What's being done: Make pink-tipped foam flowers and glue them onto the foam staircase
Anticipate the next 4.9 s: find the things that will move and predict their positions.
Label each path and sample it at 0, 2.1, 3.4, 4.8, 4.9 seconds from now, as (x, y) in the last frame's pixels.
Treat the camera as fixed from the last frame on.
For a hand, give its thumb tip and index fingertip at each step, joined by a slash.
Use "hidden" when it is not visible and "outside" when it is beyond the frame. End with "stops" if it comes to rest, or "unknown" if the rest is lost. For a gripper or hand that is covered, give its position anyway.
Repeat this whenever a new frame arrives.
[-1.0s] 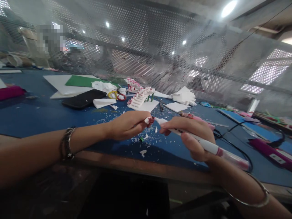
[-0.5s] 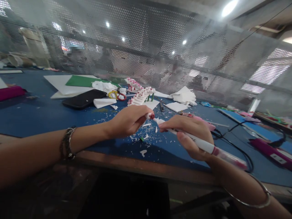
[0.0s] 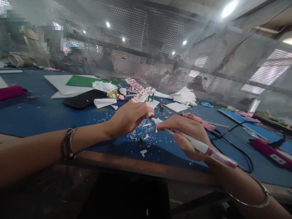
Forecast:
white marker pen with pink cap: (194, 142) (189, 135) (184, 108) (182, 109) (184, 108)
left hand: (147, 114)/(150, 116) (106, 92)/(96, 93) (148, 115)/(143, 120) (151, 115)/(154, 117) (151, 115)/(154, 118)
right hand: (176, 132)/(159, 130) (174, 122)/(162, 118) (178, 101)/(164, 101) (179, 100)/(169, 109) (180, 99)/(171, 108)

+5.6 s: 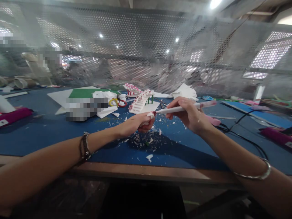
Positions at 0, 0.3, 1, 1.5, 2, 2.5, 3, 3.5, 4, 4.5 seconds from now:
white marker pen with pink cap: (185, 108) (187, 108) (188, 111) (190, 111) (190, 110) (188, 113) (190, 115) (191, 116) (188, 118) (189, 120)
small pink-tipped foam flower: (151, 115) (152, 116) (151, 115) (151, 114) (149, 114) (149, 118) (147, 119) (147, 120) (147, 125) (146, 125)
left hand: (152, 118)/(148, 123) (152, 121)/(148, 124) (151, 121)/(149, 124) (152, 116)/(149, 121) (150, 120)/(144, 122) (149, 122)/(141, 125) (149, 122)/(138, 125) (149, 124)/(139, 125) (146, 126)/(141, 129) (144, 126)/(139, 129)
right hand: (178, 101)/(169, 109) (178, 101)/(169, 110) (176, 105)/(167, 114) (179, 105)/(169, 112) (179, 105)/(168, 112) (178, 107)/(167, 115) (177, 110)/(165, 118) (177, 110)/(164, 118) (174, 113)/(163, 123) (174, 114)/(162, 124)

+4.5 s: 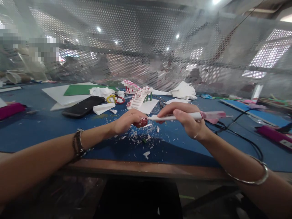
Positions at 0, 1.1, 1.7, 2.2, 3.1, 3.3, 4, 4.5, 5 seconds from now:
white marker pen with pink cap: (187, 117) (188, 117) (192, 113) (193, 113) (195, 111) (197, 113) (190, 111) (189, 116) (188, 117)
small pink-tipped foam flower: (143, 122) (143, 122) (151, 118) (150, 117) (150, 114) (150, 114) (146, 111) (144, 108) (144, 107)
left hand: (141, 123)/(137, 126) (141, 122)/(139, 126) (146, 116)/(148, 122) (144, 114)/(148, 119) (143, 112)/(148, 116) (144, 112)/(148, 117) (145, 109)/(143, 117) (143, 112)/(140, 113) (143, 114)/(138, 116)
right hand: (172, 111)/(160, 121) (171, 111)/(159, 121) (178, 108)/(165, 116) (180, 106)/(168, 115) (177, 105)/(166, 114) (181, 104)/(168, 113) (177, 104)/(165, 111) (175, 107)/(160, 112) (171, 109)/(157, 114)

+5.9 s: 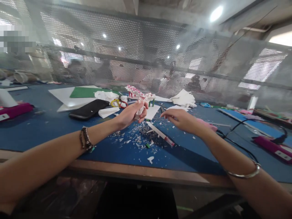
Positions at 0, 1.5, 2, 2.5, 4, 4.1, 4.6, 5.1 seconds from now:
small pink-tipped foam flower: (141, 105) (120, 89) (133, 94) (146, 105) (151, 116) (150, 117) (152, 119) (154, 123)
scissors with yellow and red handles: (118, 103) hidden (139, 80) (167, 115) (165, 129) (164, 129) (165, 128) (167, 131)
left hand: (142, 103)/(146, 109) (123, 87)/(121, 91) (134, 93)/(133, 98) (147, 108)/(147, 113) (152, 114)/(148, 120) (151, 115)/(148, 121) (153, 119)/(149, 125) (156, 123)/(148, 130)

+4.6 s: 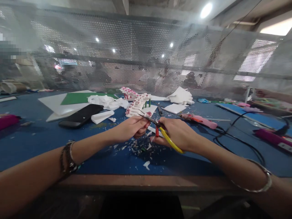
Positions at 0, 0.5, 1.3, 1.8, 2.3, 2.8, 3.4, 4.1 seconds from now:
small pink-tipped foam flower: (147, 122) (150, 126) (149, 127) (150, 128) (147, 127) (122, 115) (131, 117) (138, 106)
scissors with yellow and red handles: (162, 130) (164, 133) (162, 132) (164, 135) (165, 130) (167, 123) (172, 97) (164, 101)
left hand: (148, 121)/(144, 128) (152, 125)/(144, 134) (150, 127)/(144, 135) (150, 128)/(145, 137) (148, 125)/(144, 133) (124, 117)/(119, 122) (131, 121)/(133, 122) (139, 106)/(141, 106)
right hand: (151, 138)/(161, 130) (152, 137)/(163, 132) (148, 139)/(159, 128) (150, 136)/(164, 133) (156, 129)/(167, 133) (162, 124)/(172, 128) (172, 100)/(176, 99) (164, 104)/(164, 103)

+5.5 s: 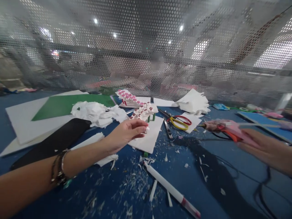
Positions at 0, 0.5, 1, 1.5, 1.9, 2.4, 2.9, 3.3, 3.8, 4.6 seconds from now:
small pink-tipped foam flower: (146, 129) (151, 137) (156, 142) (154, 140) (154, 141) (155, 139) (153, 140) (154, 140) (154, 140) (155, 150)
pink hot glue gun: (230, 130) (201, 132) (200, 133) (201, 132) (201, 132) (203, 132) (202, 132) (203, 132) (210, 130) hidden
left hand: (147, 128)/(147, 127) (153, 138)/(152, 134) (157, 144)/(159, 139) (154, 140)/(153, 138) (156, 139)/(153, 143) (155, 139)/(152, 139) (155, 141)/(150, 143) (155, 139)/(150, 144) (153, 140)/(151, 139) (154, 151)/(151, 149)
right hand: (228, 137)/(227, 138) (199, 147)/(205, 138) (197, 151)/(203, 146) (199, 149)/(204, 144) (200, 149)/(203, 142) (203, 148)/(205, 143) (202, 148)/(205, 143) (204, 149)/(206, 140) (210, 141)/(217, 143) (160, 154)/(149, 153)

